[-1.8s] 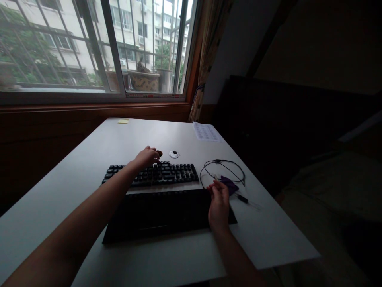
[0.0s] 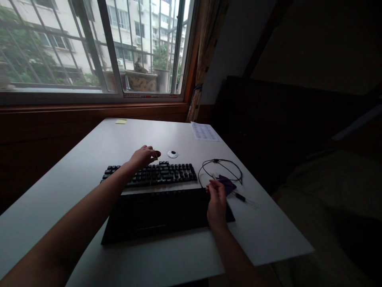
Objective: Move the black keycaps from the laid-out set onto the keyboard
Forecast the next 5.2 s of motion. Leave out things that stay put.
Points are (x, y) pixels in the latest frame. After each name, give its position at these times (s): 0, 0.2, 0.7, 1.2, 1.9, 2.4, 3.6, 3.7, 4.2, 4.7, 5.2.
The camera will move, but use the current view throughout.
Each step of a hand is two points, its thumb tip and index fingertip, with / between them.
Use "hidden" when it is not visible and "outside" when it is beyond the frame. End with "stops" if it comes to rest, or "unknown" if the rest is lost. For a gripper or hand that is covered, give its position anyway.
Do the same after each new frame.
black keycap: (156, 158) (154, 157) (139, 186) (150, 194) (149, 199) (150, 199) (150, 200) (150, 200) (150, 202) (185, 180) (191, 188)
left hand: (156, 159)/(156, 159) (152, 160)/(153, 158) (138, 187)/(139, 184) (143, 198)/(146, 195) (145, 202)/(147, 200) (144, 201)/(147, 197) (144, 202)/(147, 199) (144, 202)/(147, 199) (146, 204)/(149, 200) (142, 201)/(147, 196) (141, 197)/(145, 195)
right hand: (211, 186)/(210, 182) (208, 187)/(206, 185) (172, 197)/(166, 198) (154, 197)/(152, 192) (154, 203)/(151, 200) (155, 202)/(153, 198) (154, 204)/(152, 199) (153, 204)/(152, 199) (154, 206)/(153, 201) (186, 184)/(185, 181) (191, 191)/(189, 189)

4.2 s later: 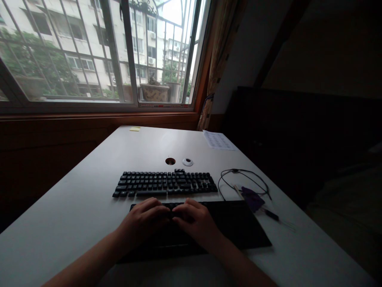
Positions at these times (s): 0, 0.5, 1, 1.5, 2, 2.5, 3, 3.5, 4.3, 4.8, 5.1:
black keycap: (171, 214) (209, 191) (214, 201) (214, 201) (214, 202) stops
left hand: (167, 216)/(170, 212) (161, 212)/(165, 207) (159, 208)/(163, 206) stops
right hand: (175, 219)/(174, 214) (209, 195)/(208, 192) (214, 204)/(211, 202) (214, 206)/(211, 203) (215, 205)/(211, 203) (216, 204)/(210, 202) (215, 205)/(209, 203) (215, 199)/(211, 197) (211, 199)/(211, 205) (213, 199)/(209, 197) (213, 199)/(209, 196)

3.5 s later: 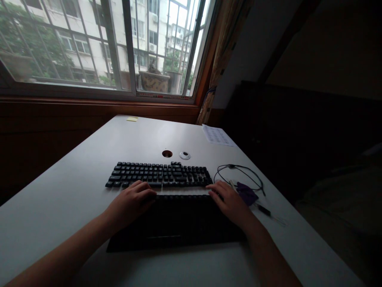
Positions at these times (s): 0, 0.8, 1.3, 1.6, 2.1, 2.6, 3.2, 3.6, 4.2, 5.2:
left hand: (152, 200)/(156, 198) (152, 200)/(156, 198) (152, 200)/(155, 198) (152, 199)/(155, 198) (152, 199)/(156, 198) (152, 200)/(155, 198) (152, 200)/(155, 198) (144, 197)/(147, 197) (132, 187)/(129, 194) (142, 201)/(144, 198)
right hand: (211, 193)/(206, 190) (206, 193)/(206, 198) (208, 192)/(204, 190) (209, 192)/(204, 190) (209, 192)/(204, 189) (208, 192)/(204, 188) (208, 193)/(205, 188) (207, 193)/(204, 189) (209, 190)/(206, 187) (173, 162)/(173, 161)

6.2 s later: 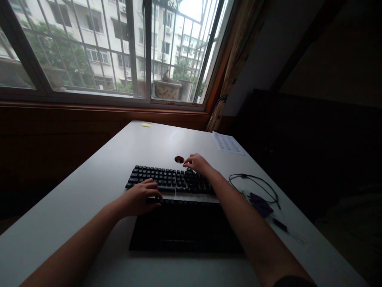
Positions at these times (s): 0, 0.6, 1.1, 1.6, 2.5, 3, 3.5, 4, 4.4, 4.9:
black keycap: (185, 165) (223, 201) (223, 203) stops
right hand: (184, 166)/(184, 166) (227, 202)/(223, 201) (226, 205)/(222, 205) (226, 205)/(222, 205) (227, 206)/(221, 207) (227, 206)/(224, 206) (227, 203)/(224, 203) (225, 203)/(223, 206) stops

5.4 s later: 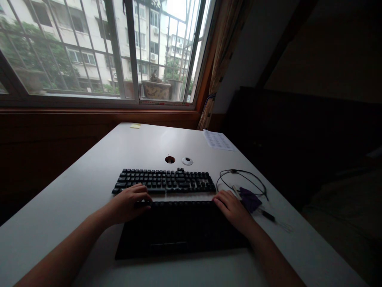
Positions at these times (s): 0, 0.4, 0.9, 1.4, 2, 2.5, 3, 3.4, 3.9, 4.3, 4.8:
right hand: (215, 200)/(214, 204) (215, 200)/(214, 204) (216, 201)/(214, 202) (217, 200)/(214, 196) stops

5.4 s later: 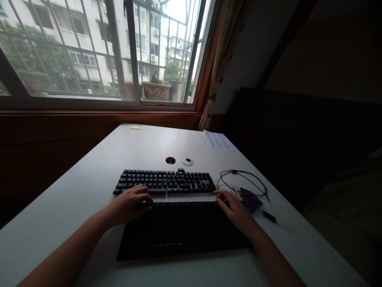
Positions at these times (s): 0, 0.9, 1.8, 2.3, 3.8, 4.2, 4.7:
right hand: (219, 201)/(215, 195) (218, 200)/(214, 195) (209, 185)/(203, 184) (189, 173)/(182, 169) (190, 172)/(184, 170) (189, 169)/(185, 167) (180, 168)/(181, 168)

